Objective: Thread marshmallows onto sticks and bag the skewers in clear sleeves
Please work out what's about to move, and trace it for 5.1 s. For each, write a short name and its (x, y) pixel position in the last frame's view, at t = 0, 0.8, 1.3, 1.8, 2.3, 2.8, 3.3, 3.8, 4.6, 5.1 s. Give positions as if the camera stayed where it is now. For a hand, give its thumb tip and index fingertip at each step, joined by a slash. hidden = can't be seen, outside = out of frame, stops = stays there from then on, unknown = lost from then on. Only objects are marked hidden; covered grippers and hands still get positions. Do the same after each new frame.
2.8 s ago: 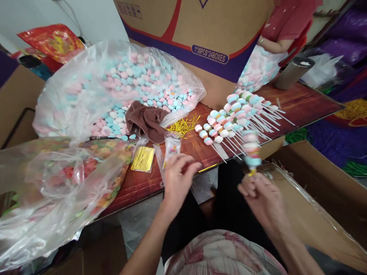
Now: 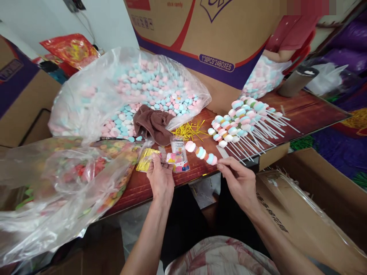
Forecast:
pastel marshmallow skewer: (202, 154) (191, 167) (188, 169) (190, 169) (186, 167) (187, 166) (187, 168) (192, 165) (191, 164) (189, 161)
clear printed sleeve: (166, 158) (168, 159) (165, 159) (167, 159) (165, 160) (166, 151) (178, 148) (174, 156) (175, 153) (176, 152)
left hand: (155, 150)/(160, 156) (162, 152)/(167, 158) (158, 152)/(163, 157) (164, 149)/(166, 158) (161, 153)/(166, 159) (173, 153)/(175, 153) (182, 154)/(186, 157) (179, 152)/(184, 156) (178, 152)/(184, 155) (187, 154)/(192, 157)
right hand: (220, 164)/(216, 165) (211, 177)/(205, 178) (206, 177)/(202, 185) (211, 175)/(204, 176) (204, 177)/(197, 180) (200, 177)/(200, 184) (197, 179)/(198, 186) (209, 172)/(207, 177) (209, 169)/(207, 177) (203, 171)/(200, 173)

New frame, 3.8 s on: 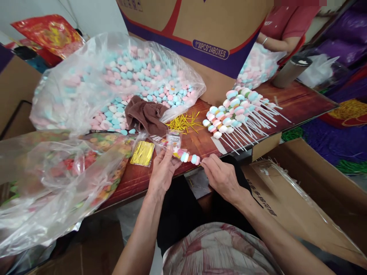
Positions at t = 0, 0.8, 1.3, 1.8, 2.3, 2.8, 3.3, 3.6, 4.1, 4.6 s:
pastel marshmallow skewer: (186, 157) (185, 155) (183, 153) (180, 156) (180, 156) (177, 156) (179, 156) (177, 154) stops
left hand: (173, 144)/(179, 148) (172, 144)/(179, 147) (181, 145)/(186, 149) (166, 131)/(175, 138) (165, 138)/(177, 144) (176, 138)/(179, 144) (182, 141)/(181, 146) (184, 141)/(185, 146) (188, 143)/(190, 146) (168, 135)/(175, 142)
right hand: (203, 163)/(201, 168) (204, 160)/(201, 167) (198, 162)/(194, 164) (198, 164)/(195, 168) (198, 165)/(196, 167) (190, 167)/(188, 173) (197, 163)/(196, 169) (192, 166)/(187, 169) (189, 166)/(183, 167) (190, 166)/(188, 159)

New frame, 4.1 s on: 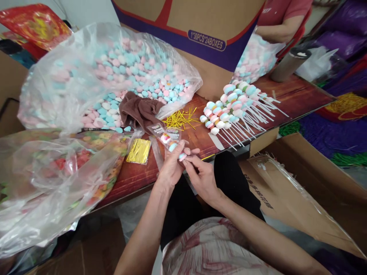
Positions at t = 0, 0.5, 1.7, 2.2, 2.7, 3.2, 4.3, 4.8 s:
pastel marshmallow skewer: (174, 148) (174, 150) (172, 149) (175, 147) (176, 145) (173, 146) (168, 144) (164, 142)
left hand: (184, 140)/(187, 143) (164, 132)/(171, 139) (166, 136)/(173, 139) (172, 137)/(180, 143) (183, 140)/(186, 146) (168, 132)/(175, 137) (167, 133)/(175, 140) (175, 140)/(181, 144)
right hand: (185, 163)/(180, 164) (187, 163)/(184, 157) (187, 163)/(180, 152) (187, 157)/(180, 150) (186, 156)/(185, 160) (185, 157)/(185, 165) (181, 165)/(174, 154) (181, 164)/(173, 152)

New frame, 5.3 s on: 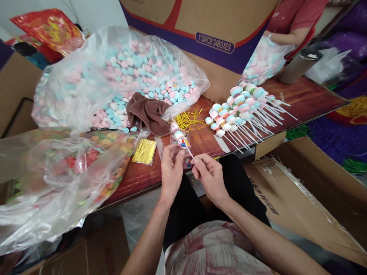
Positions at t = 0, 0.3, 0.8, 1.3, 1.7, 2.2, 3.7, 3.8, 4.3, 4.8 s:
pastel marshmallow skewer: (179, 137) (180, 136) (180, 137) (179, 138) (169, 139) (164, 141) (181, 135) (184, 135) (190, 139) (194, 140)
clear printed sleeve: (178, 135) (179, 135) (179, 135) (178, 137) (169, 139) (162, 138) (181, 133) (184, 134) (191, 137) (195, 139)
gold twist tie: hidden hidden hidden hidden hidden hidden (178, 149) (180, 149) (184, 156) (187, 156)
left hand: (184, 149)/(180, 146) (182, 148)/(184, 147) (185, 153)/(184, 159) (175, 144)/(184, 145) (184, 145)/(187, 148) (176, 153)/(182, 145) (179, 149)/(176, 150) (183, 150)/(179, 151) (187, 152)/(184, 154) (191, 155)/(190, 152)
right hand: (194, 158)/(193, 165) (194, 158)/(192, 165) (193, 156)/(193, 163) (191, 157)/(188, 162) (188, 164)/(191, 175) (179, 153)/(181, 167) (189, 152)/(189, 156) (189, 150)/(188, 155) (190, 152)/(193, 157) (193, 155)/(190, 154)

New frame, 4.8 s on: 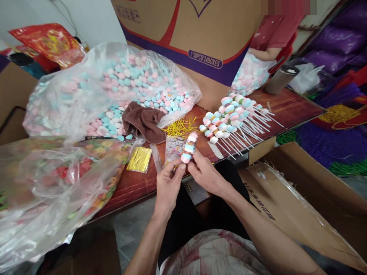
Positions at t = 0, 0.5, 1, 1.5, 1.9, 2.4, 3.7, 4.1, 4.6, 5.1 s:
pastel marshmallow skewer: (189, 148) (181, 145) (178, 183) (205, 156) (302, 167) hidden hidden hidden hidden hidden
clear printed sleeve: (190, 147) (181, 143) (178, 185) (205, 155) (302, 167) hidden hidden hidden hidden hidden
gold twist tie: (183, 164) (179, 160) (189, 159) (210, 174) hidden hidden hidden hidden hidden hidden
clear printed sleeve: hidden hidden hidden hidden (181, 152) (175, 156) (183, 157) (179, 156) (182, 155) (169, 151)
left hand: (186, 162)/(186, 159) (183, 160)/(178, 159) (164, 150)/(183, 159) (212, 171)/(211, 172) (176, 153)/(176, 154) (176, 150)/(172, 148) (179, 154)/(176, 158) (176, 150)/(178, 150) (180, 148)/(178, 149) (163, 146)/(167, 150)
right hand: (188, 162)/(186, 162) (187, 165)/(178, 164) (192, 158)/(190, 163) (207, 180)/(204, 183) (278, 156)/(274, 155) (178, 163)/(182, 161) (199, 148)/(207, 164) (199, 150)/(209, 164) (205, 143)/(211, 158) (230, 133)/(226, 136)

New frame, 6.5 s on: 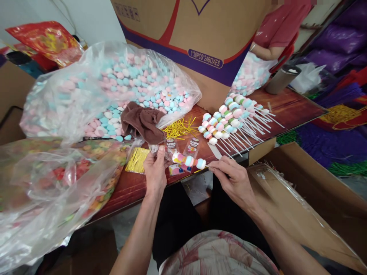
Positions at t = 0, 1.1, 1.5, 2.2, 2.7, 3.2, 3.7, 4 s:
pastel marshmallow skewer: (190, 160) (170, 153) (165, 149) (149, 164) (157, 158) (172, 158) stops
clear printed sleeve: (167, 154) (153, 147) (149, 145) (130, 157) (138, 150) (153, 146) (155, 144) (156, 143)
stack of clear printed sleeves: (189, 152) (191, 146) (192, 144) (158, 147) (171, 137) stops
left hand: (165, 146)/(164, 147) (160, 141)/(160, 145) (153, 136)/(155, 142) (131, 150)/(138, 156) (140, 143)/(145, 148) (156, 141)/(161, 146) (155, 143)/(166, 145) (164, 143)/(172, 147)
right hand: (212, 167)/(207, 168) (190, 155)/(188, 161) (200, 142)/(200, 135) (165, 137)/(161, 141) (179, 164)/(178, 168) (191, 171)/(183, 168) (185, 170)/(181, 174) (185, 165)/(182, 171)

